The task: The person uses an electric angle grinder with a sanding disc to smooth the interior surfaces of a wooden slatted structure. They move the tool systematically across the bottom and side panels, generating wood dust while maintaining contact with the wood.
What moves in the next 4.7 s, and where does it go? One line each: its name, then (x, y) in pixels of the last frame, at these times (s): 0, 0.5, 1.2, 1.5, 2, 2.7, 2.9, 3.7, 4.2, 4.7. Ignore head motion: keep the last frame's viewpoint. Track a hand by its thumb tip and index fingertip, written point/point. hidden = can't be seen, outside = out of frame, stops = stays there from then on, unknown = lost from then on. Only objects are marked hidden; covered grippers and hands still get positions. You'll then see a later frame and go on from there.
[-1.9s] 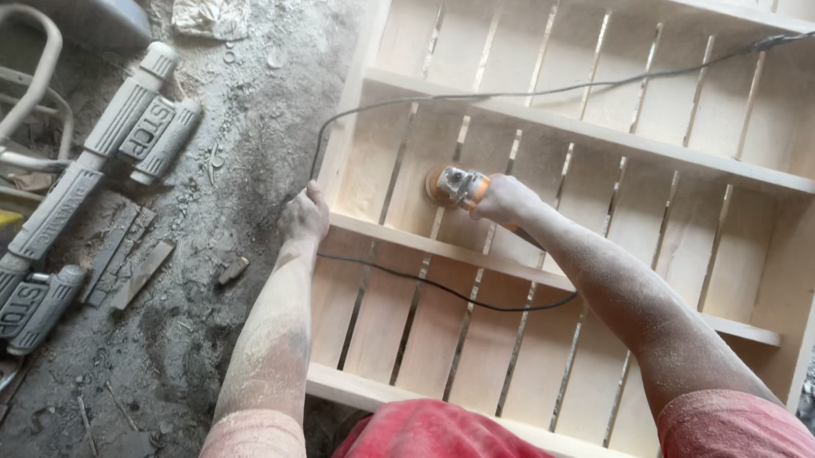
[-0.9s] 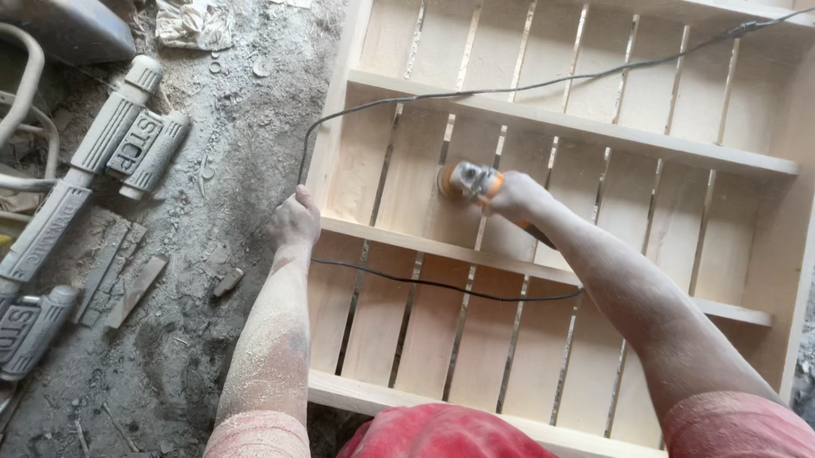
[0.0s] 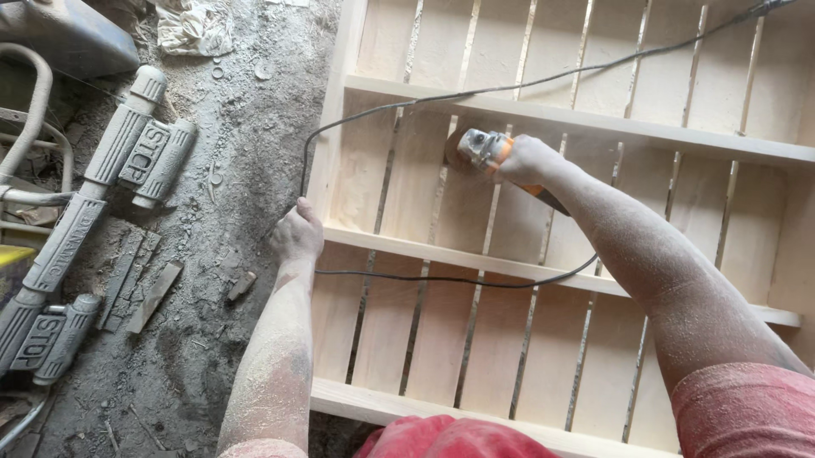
orange and grey angle grinder: (503, 155) (460, 147) (467, 138) (428, 146) (413, 200) (436, 203) (432, 199) (412, 211) stops
right hand: (495, 179)/(510, 169) (459, 168)/(471, 158) (464, 165)/(477, 154) (424, 169)/(438, 157) (414, 220)/(429, 211) (437, 227)/(443, 209) (435, 226)/(440, 207) (418, 236)/(424, 217) (409, 230)/(417, 214) (410, 237)/(420, 222)

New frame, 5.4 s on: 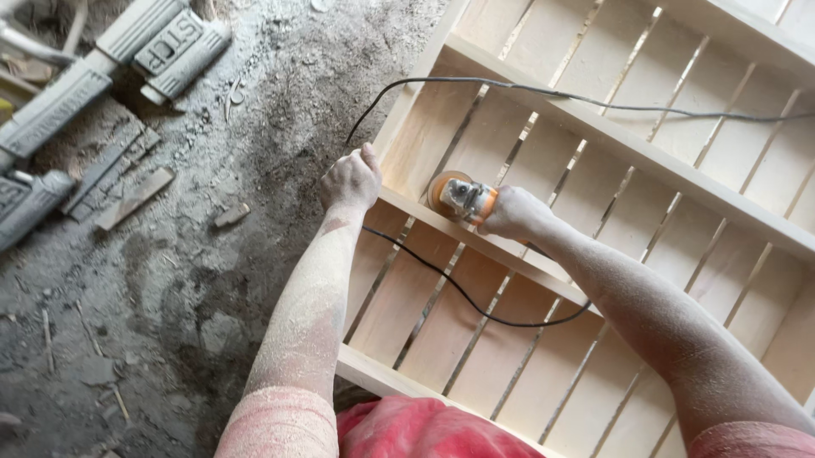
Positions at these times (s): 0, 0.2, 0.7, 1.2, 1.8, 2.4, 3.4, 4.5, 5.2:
orange and grey angle grinder: (486, 206) (487, 200) (519, 157) (489, 198) (494, 209) (495, 190) (509, 164) (495, 109) (547, 141)
right hand: (483, 231)/(491, 215) (484, 224)/(495, 213) (506, 178)/(519, 172) (486, 223)/(493, 209) (495, 231)/(499, 222) (485, 206)/(500, 199) (506, 183)/(517, 173) (489, 130)/(501, 120) (536, 163)/(549, 153)

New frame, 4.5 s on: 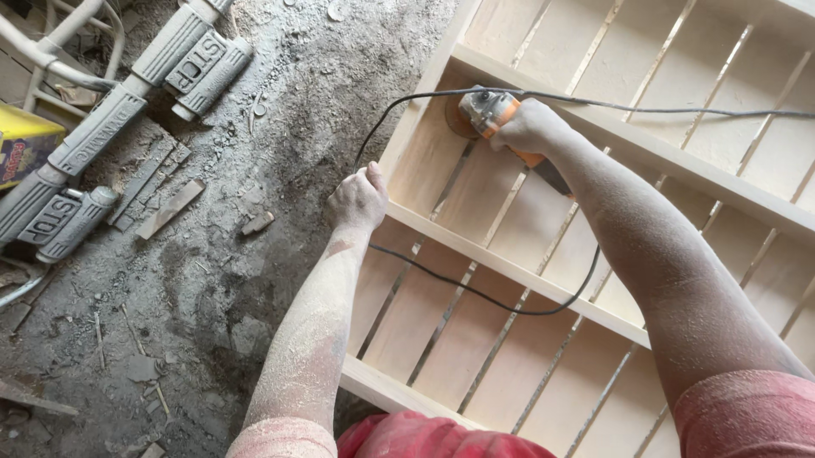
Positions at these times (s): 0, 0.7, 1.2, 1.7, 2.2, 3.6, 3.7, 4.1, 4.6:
orange and grey angle grinder: (506, 123) (563, 154) (554, 210) (545, 148) (593, 210) (465, 193) (474, 178) (483, 175) (452, 197)
right hand: (499, 146)/(513, 134) (551, 177)/(566, 166) (545, 237)/(552, 220) (534, 170)/(551, 158) (578, 231)/(585, 218) (459, 216)/(473, 205) (467, 201)/(479, 188) (471, 202)/(483, 186) (447, 224)/(456, 205)

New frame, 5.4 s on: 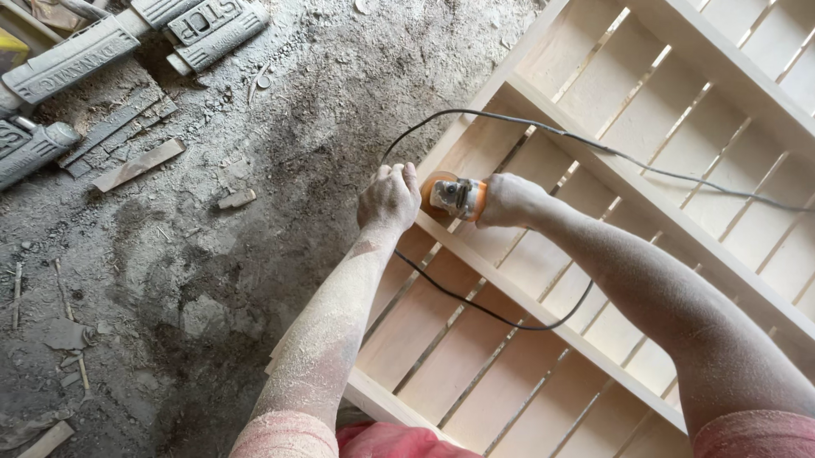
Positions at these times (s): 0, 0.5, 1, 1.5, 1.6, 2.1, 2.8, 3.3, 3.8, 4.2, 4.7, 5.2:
orange and grey angle grinder: (476, 201) (518, 155) (479, 206) (508, 185) (499, 192) (494, 186) (537, 143) (513, 182) (536, 149) (512, 180) (510, 175) (537, 144)
black power cord: (446, 111) (443, 111) (442, 110) (449, 111) (448, 111) (446, 110) (458, 100) stops
right hand: (483, 226)/(485, 207) (515, 179)/(518, 168) (475, 233)/(482, 214) (492, 207)/(506, 197) (486, 216)/(499, 204) (490, 214)/(498, 198) (522, 165)/(533, 153) (499, 206)/(509, 194) (519, 170)/(531, 163) (502, 204)/(510, 189) (503, 203)/(514, 188) (524, 168)/(535, 155)

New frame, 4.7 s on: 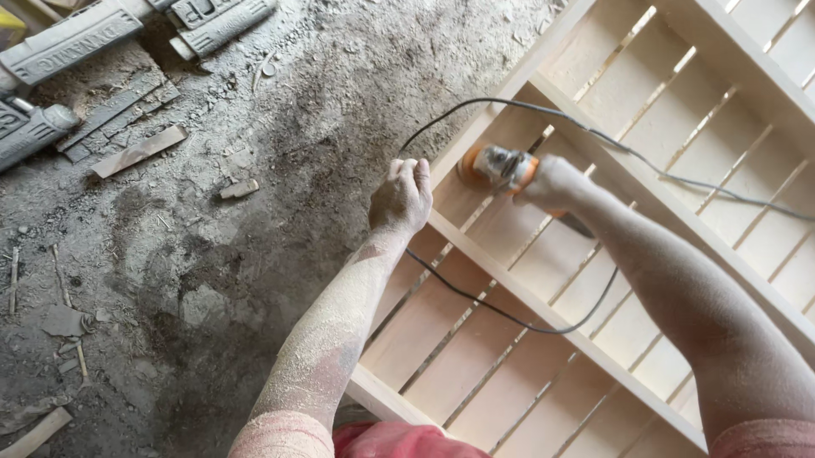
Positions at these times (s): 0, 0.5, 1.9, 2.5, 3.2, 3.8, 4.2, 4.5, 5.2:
orange and grey angle grinder: (526, 176) (554, 144) (518, 205) (540, 180) (508, 225) (530, 234) (554, 245) (601, 232) (507, 403)
black power cord: (474, 100) (474, 98) (484, 97) (482, 98) (481, 103) (485, 105) (481, 98) (481, 100) (495, 176)
left hand: (422, 161)/(416, 170) (423, 158)/(417, 165) (423, 161)/(420, 171) (424, 161)/(420, 174) (424, 162)/(421, 175) (424, 162)/(417, 173) (425, 160)/(418, 172) (431, 164)/(421, 172) (358, 293)/(348, 290)
right hand: (518, 204)/(529, 188) (540, 168)/(551, 155) (504, 225)/(513, 213) (522, 197)/(534, 192) (499, 251)/(512, 236) (519, 256)/(536, 245) (544, 272)/(553, 259) (580, 252)/(593, 245) (493, 424)/(501, 404)

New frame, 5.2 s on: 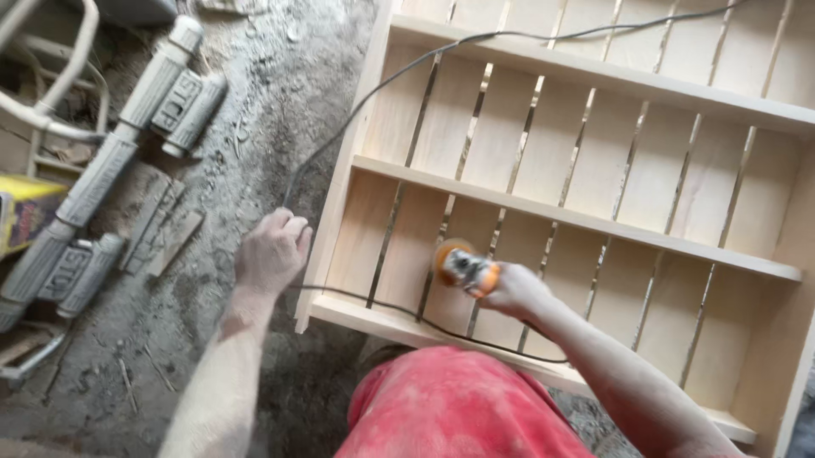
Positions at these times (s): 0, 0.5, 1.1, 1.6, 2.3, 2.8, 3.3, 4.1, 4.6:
orange and grey angle grinder: (485, 279) (474, 229) (427, 251) (419, 208) (438, 239) (430, 229) (423, 224) (429, 226) (369, 292)
black power cord: (369, 94) (379, 183) (315, 214) (311, 209) (335, 222) (348, 223) (350, 228) (351, 274) (339, 289)
left hand: (311, 226)/(305, 229) (310, 278)/(303, 274) (239, 283)/(233, 272) (249, 274)/(241, 261) (265, 290)/(256, 280) (273, 300)/(264, 287) (273, 309)/(263, 295) (216, 391)/(235, 340) (185, 428)/(220, 364)
right hand: (477, 298)/(483, 284) (469, 249)/(483, 240) (421, 276)/(431, 259) (416, 233)/(424, 219) (435, 263)/(444, 248) (426, 251)/(441, 240) (426, 249)/(437, 236) (420, 247)/(436, 237) (366, 311)/(382, 298)

